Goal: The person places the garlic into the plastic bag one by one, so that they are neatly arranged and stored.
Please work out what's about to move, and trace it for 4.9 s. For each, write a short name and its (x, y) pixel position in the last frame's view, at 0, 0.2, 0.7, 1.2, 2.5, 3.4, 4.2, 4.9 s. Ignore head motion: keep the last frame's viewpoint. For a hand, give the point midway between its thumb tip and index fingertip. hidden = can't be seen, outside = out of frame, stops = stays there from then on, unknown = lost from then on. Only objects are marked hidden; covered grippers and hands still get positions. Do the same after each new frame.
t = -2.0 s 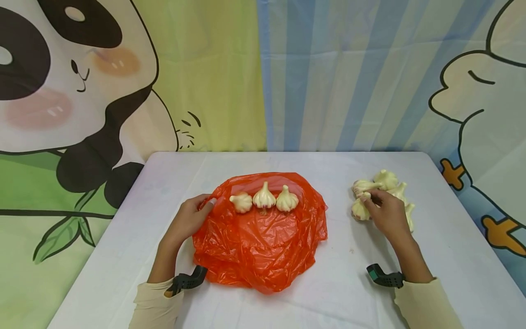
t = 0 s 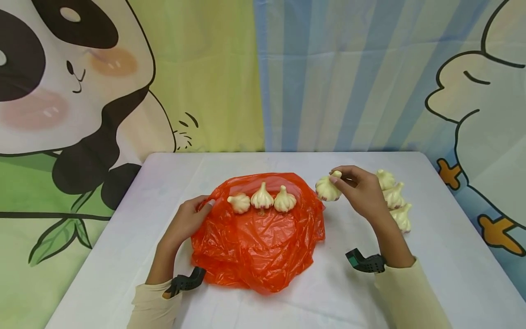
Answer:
white garlic bulb: (328, 188) (319, 187) (300, 192) (280, 191) (242, 218) (240, 224) stops
right hand: (331, 176) (321, 175) (300, 180) (280, 180) (235, 208) (229, 213) (242, 213) (266, 218)

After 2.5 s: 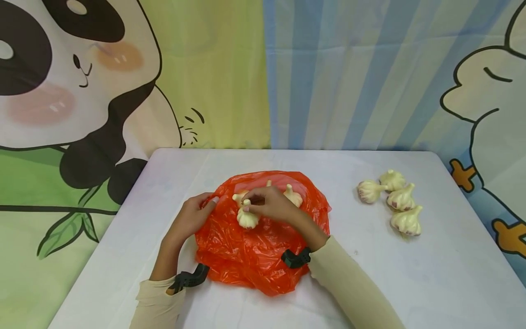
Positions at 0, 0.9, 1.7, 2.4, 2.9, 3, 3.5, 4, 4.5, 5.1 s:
right hand: (240, 207) (234, 212) (247, 212) (271, 218) (297, 220) (303, 220) (328, 223) (357, 221) (397, 222) (436, 217)

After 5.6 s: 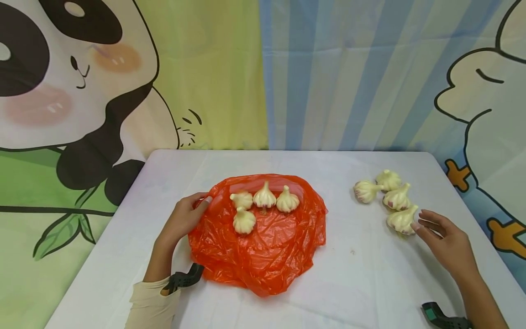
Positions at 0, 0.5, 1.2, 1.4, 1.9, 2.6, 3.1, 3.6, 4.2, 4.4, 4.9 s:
white garlic bulb: (402, 221) (401, 221) (398, 223) (397, 224) (396, 226) (388, 222) (370, 213) (347, 204) (316, 198) (307, 196) (287, 198)
right hand: (418, 218) (413, 219) (407, 222) (404, 223) (403, 223) (395, 220) (375, 212) (351, 202) (320, 195) (311, 193) (291, 193)

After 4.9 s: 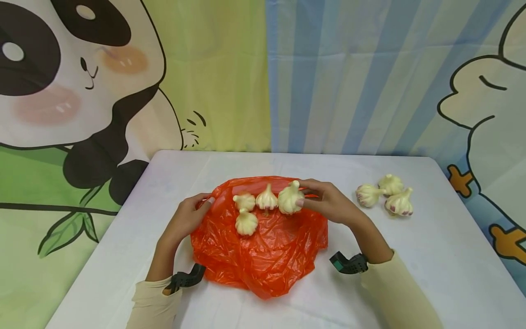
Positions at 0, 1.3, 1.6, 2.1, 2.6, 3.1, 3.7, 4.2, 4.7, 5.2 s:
white garlic bulb: (290, 199) (264, 214) (266, 216) (270, 225) (270, 220) stops
right hand: (293, 195) (264, 210) (265, 214) (264, 215) (270, 211) (286, 202) (337, 183) (368, 185) (386, 184) (377, 185)

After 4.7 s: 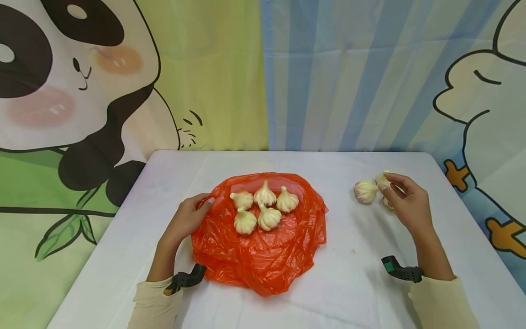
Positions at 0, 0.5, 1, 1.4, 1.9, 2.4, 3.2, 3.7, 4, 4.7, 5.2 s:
white garlic bulb: (365, 191) (365, 191) (364, 191) (359, 190) (357, 190) (355, 187) (339, 184) (326, 183) (312, 188) (289, 205) (286, 215)
right hand: (383, 180) (375, 181) (370, 181) (367, 181) (364, 183) (361, 181) (343, 176) (330, 175) (316, 180) (289, 197) (285, 208)

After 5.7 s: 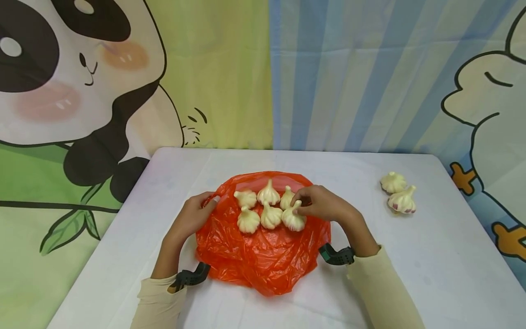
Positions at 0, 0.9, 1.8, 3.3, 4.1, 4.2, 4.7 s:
right hand: (293, 211) (293, 217) (318, 200) (392, 196) (419, 195) (416, 195) (411, 193)

